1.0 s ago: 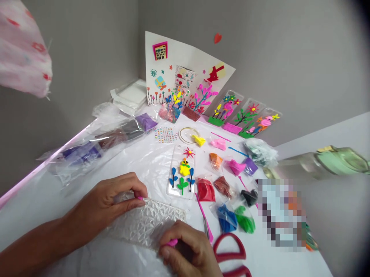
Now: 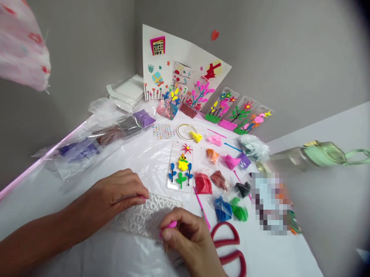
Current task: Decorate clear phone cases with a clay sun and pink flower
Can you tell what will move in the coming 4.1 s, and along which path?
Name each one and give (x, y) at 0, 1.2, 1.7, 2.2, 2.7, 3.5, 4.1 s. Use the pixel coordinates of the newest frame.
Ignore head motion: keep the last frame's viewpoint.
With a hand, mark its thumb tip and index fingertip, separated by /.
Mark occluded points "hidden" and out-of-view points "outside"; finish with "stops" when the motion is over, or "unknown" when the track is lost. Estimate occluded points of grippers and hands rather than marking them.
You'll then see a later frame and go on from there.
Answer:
pink clay strip: (172, 225) (158, 212) (155, 231) (164, 210) (161, 215) (168, 213) (168, 213)
small pink clay petal: (143, 198) hidden (143, 205) (152, 207) (148, 204) (142, 198) (142, 198)
left hand: (144, 196)/(144, 203) (147, 213)/(155, 217) (139, 205)/(141, 208) (148, 205)/(154, 211) (150, 216)/(152, 223) (136, 194)/(146, 192) (132, 186)/(110, 206)
right hand: (158, 233)/(159, 234) (148, 216)/(152, 216) (137, 242)/(149, 238) (155, 210)/(155, 212) (147, 221)/(156, 221) (151, 219)/(162, 222) (151, 219)/(161, 222)

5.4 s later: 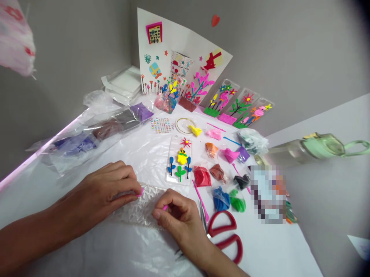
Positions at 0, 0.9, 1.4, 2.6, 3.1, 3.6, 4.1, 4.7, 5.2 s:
pink clay strip: (165, 208) (155, 211) (158, 205) (156, 206) stops
small pink clay petal: (141, 192) (139, 189) hidden (127, 179) (137, 191) (136, 189) (134, 187) (128, 189) (129, 189)
left hand: (137, 192)/(137, 199) (132, 185)/(134, 190) (127, 186)/(127, 190) (117, 179)/(119, 180) (134, 184)/(131, 193) (129, 180)/(133, 190) (129, 180)/(139, 185) (127, 182)/(138, 185) (121, 191)/(135, 179)
right hand: (150, 213)/(156, 218) (154, 205)/(155, 217) (149, 210)/(152, 209) (148, 210)/(151, 211) (147, 213)/(150, 213) (146, 215)/(149, 215) (147, 213)/(148, 216) stops

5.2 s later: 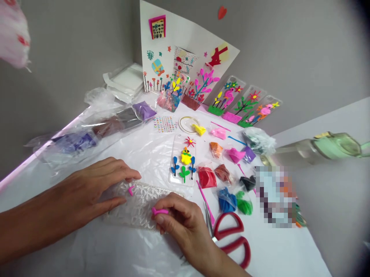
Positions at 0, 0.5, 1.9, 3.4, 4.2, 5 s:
pink clay strip: (160, 211) (160, 211) (156, 216) stops
left hand: (124, 192)/(138, 179) (144, 194)/(148, 175) (140, 188)/(146, 195) (126, 175)/(128, 179) (129, 180)/(115, 191) (126, 188)/(126, 188)
right hand: (153, 215)/(153, 219) (153, 216)/(153, 220) (149, 221)/(148, 223) (150, 222)/(147, 226) stops

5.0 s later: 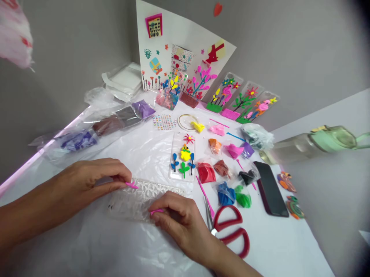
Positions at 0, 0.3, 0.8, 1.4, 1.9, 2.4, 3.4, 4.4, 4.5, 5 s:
pink clay strip: (157, 212) (157, 211) (155, 211) (153, 213) (151, 213) (151, 212) (151, 214) (150, 214) (150, 214) (155, 211)
small pink clay petal: (134, 187) (134, 187) (134, 187) (134, 187) (134, 187) (130, 183) (130, 180) (134, 200) (131, 201) (128, 201)
left hand: (127, 183)/(127, 184) (126, 184)/(126, 187) (128, 181)/(124, 186) (125, 181)/(127, 184) (125, 180)/(128, 184) (125, 179)/(127, 179) (124, 177)/(133, 176) (132, 193)/(141, 192) (134, 192)/(143, 192) (138, 196)/(143, 191)
right hand: (151, 214)/(146, 218) (150, 216)/(145, 219) (151, 214)/(145, 217) (150, 215)/(154, 216) (149, 215)/(153, 217) (150, 215)/(152, 215) (150, 214)/(151, 216) (150, 215)/(150, 217) (150, 215)/(149, 217) (156, 204)/(150, 209)

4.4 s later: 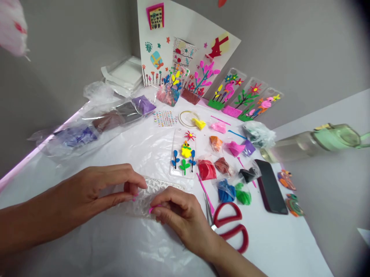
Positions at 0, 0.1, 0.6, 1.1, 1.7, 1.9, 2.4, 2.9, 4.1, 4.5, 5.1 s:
clear textured phone case: (144, 198) (144, 198) (144, 199) (152, 210) (143, 202) (142, 201) (142, 200) (142, 200) (141, 203) (141, 201) (142, 200)
pink clay strip: (150, 210) (150, 210) (155, 207) (154, 200) (146, 220) (146, 222) hidden hidden hidden hidden hidden
small pink clay petal: hidden hidden hidden hidden (146, 177) (140, 174) (136, 169) (131, 165) (123, 191) (123, 202) (127, 201)
left hand: (133, 189)/(141, 188) (134, 188)/(144, 188) (138, 192)/(144, 187) (153, 201)/(150, 209) (137, 174)/(150, 176) (142, 174)/(146, 175) (131, 155)/(124, 176) (136, 166)/(134, 163) (118, 192)/(123, 190) (117, 204)/(121, 204) (122, 202)/(126, 205)
right hand: (151, 211)/(151, 212) (150, 211)/(150, 213) (157, 200)/(151, 204) (153, 204)/(159, 201) (140, 230)/(143, 229) (144, 224)/(142, 228) stops

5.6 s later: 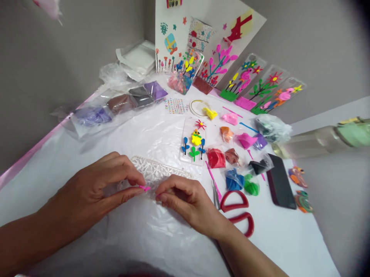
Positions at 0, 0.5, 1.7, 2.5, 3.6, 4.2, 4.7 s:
clear textured phone case: (155, 177) (156, 178) (154, 183) (160, 182) (153, 180) stops
small pink clay petal: (145, 188) (143, 177) (146, 166) stops
left hand: (141, 184)/(140, 185) (141, 170)/(143, 173) (138, 171)/(153, 162) (152, 174)/(154, 179) (137, 163)/(135, 166) (138, 166)/(141, 166) (139, 165)/(144, 166)
right hand: (158, 198)/(155, 201) (159, 198)/(155, 201) (166, 186)/(168, 185) (162, 194)/(165, 189) (164, 189)/(163, 190) stops

